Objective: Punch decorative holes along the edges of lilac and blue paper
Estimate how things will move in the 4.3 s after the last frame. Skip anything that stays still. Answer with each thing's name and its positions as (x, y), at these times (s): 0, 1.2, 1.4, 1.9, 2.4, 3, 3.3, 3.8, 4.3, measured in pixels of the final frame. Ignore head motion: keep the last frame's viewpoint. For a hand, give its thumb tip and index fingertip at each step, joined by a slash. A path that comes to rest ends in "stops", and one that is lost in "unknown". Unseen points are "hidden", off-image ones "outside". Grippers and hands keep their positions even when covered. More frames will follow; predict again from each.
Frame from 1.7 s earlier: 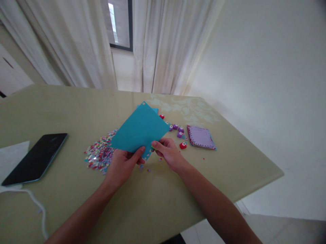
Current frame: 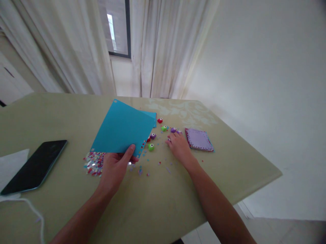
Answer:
blue paper sheet: (123, 129) (131, 133) (133, 134) (135, 135) (137, 136) (138, 136) (133, 133) (127, 131) (125, 132)
purple craft punch: (170, 140) (155, 143) (155, 143) (153, 143) (153, 145) (153, 146) (154, 145) (154, 148) (154, 148)
left hand: (136, 147)/(136, 156) (140, 150)/(138, 158) (141, 150)/(139, 159) (143, 152)/(141, 161) (144, 152)/(141, 162) (144, 153)/(141, 161) (141, 150)/(140, 158) (137, 149)/(136, 158) (137, 148)/(136, 160)
right hand: (167, 139)/(166, 139) (149, 150)/(155, 136) (148, 149)/(158, 139) (153, 142)/(155, 141) (152, 144)/(154, 147) (150, 145)/(154, 147) (151, 145)/(153, 144) (157, 151)/(152, 143) (175, 141)/(174, 140)

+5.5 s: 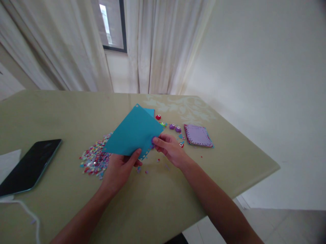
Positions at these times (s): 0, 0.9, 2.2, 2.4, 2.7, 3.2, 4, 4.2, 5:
blue paper sheet: (134, 134) (130, 132) (121, 130) (123, 131) (127, 132) (131, 133) (135, 134) stops
red craft punch: (181, 145) (181, 145) (176, 141) (168, 137) (158, 139) stops
left hand: (142, 151)/(139, 156) (139, 148)/(137, 157) (134, 146)/(134, 157) (135, 147)/(134, 158) (137, 149)/(135, 159) (139, 150)/(136, 159) (142, 152)/(139, 162) (143, 152)/(139, 163) (144, 152)/(140, 166)
right hand: (152, 139)/(154, 142) (153, 139)/(155, 139) (171, 147)/(175, 145) (161, 135)/(163, 138) (149, 144)/(156, 137) (150, 145)/(153, 140) (157, 136)/(159, 143) stops

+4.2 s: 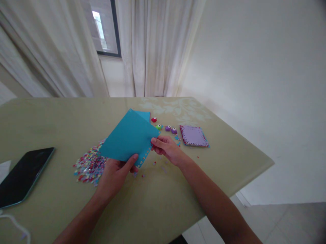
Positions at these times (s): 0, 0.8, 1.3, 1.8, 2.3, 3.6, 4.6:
blue paper sheet: (130, 138) (131, 139) (131, 139) (122, 136) stops
purple craft punch: (174, 130) (174, 130) (174, 130) (174, 130) (174, 131) (154, 137) (154, 137)
left hand: (138, 155)/(135, 167) (140, 156)/(136, 170) (139, 156)/(136, 169) (135, 153)/(133, 162) stops
right hand: (151, 139)/(153, 148) (151, 137)/(155, 147) (149, 139)/(156, 148) (152, 147)/(155, 144) (173, 133)/(170, 125) (148, 142)/(156, 135) (149, 142)/(157, 135)

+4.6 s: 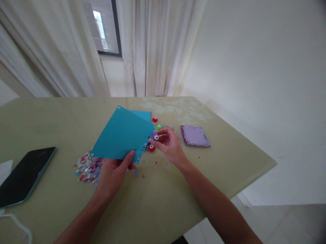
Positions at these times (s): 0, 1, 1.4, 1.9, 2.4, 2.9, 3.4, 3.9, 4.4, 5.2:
blue paper sheet: (123, 136) (129, 139) (131, 139) (132, 140) (133, 140) (134, 141) (123, 135) (127, 135) (126, 135) (131, 137)
purple craft punch: (155, 137) (153, 139) (153, 140) (152, 139) (150, 140) (150, 141) (164, 139) (158, 145) stops
purple craft punch: (170, 127) (170, 127) (170, 127) (170, 127) (170, 127) (170, 127) (170, 127) (168, 129) (163, 131) (156, 138)
left hand: (135, 153)/(133, 161) (138, 155)/(135, 169) (140, 156)/(135, 168) (140, 156)/(136, 167) (140, 156)/(137, 168) (141, 156)/(137, 165) (135, 152)/(133, 164) (134, 153)/(132, 165) (135, 152)/(132, 162) (138, 154)/(134, 165)
right hand: (150, 142)/(158, 135) (153, 137)/(154, 138) (154, 134)/(156, 141) (154, 135)/(155, 140) (153, 135)/(154, 141) (152, 137)/(153, 142) (163, 141)/(161, 135) (169, 133)/(167, 126) (161, 132)/(162, 130) (155, 136)/(157, 136)

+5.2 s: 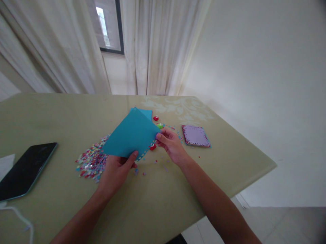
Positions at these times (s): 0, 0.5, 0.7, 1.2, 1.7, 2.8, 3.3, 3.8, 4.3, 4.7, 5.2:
blue paper sheet: (132, 135) (133, 136) (133, 135) (134, 137) (128, 133) (126, 134) (126, 133) (132, 137) (135, 139) stops
purple craft punch: (158, 136) (157, 137) (157, 137) (157, 138) (170, 132) (160, 140) stops
green craft punch: (160, 126) (160, 126) (160, 126) (160, 126) (160, 126) (166, 130) (160, 134) (160, 134) (160, 134) (163, 134) (166, 134)
right hand: (156, 134)/(158, 135) (157, 132)/(157, 139) (158, 132)/(158, 139) (154, 134)/(157, 142) (167, 135)/(164, 128) (165, 134)/(163, 126) (156, 137)/(158, 134) (157, 133)/(157, 134) (157, 132)/(158, 137) stops

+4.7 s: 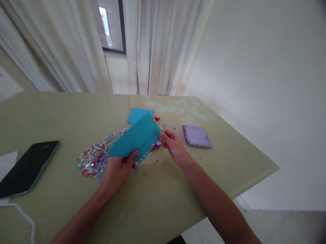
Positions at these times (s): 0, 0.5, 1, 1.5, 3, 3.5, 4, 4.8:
blue paper sheet: (137, 138) (138, 139) (126, 132) (126, 132) (90, 121) (102, 124) (121, 132) (125, 128)
purple craft punch: (161, 140) (161, 140) (161, 140) (161, 140) hidden (147, 144) (152, 144) (148, 151)
left hand: (137, 152)/(134, 161) (138, 151)/(134, 161) (134, 148)/(131, 162) (136, 150)/(135, 159) (96, 135)/(100, 140) (106, 136)/(106, 138) (117, 141)/(116, 155) (133, 146)/(133, 151)
right hand: (158, 132)/(158, 137) (158, 133)/(159, 137) (166, 138)/(164, 131) (164, 135)/(162, 134) (138, 151)/(143, 131) (144, 144)/(142, 135) (149, 145)/(151, 141) (141, 159)/(142, 151)

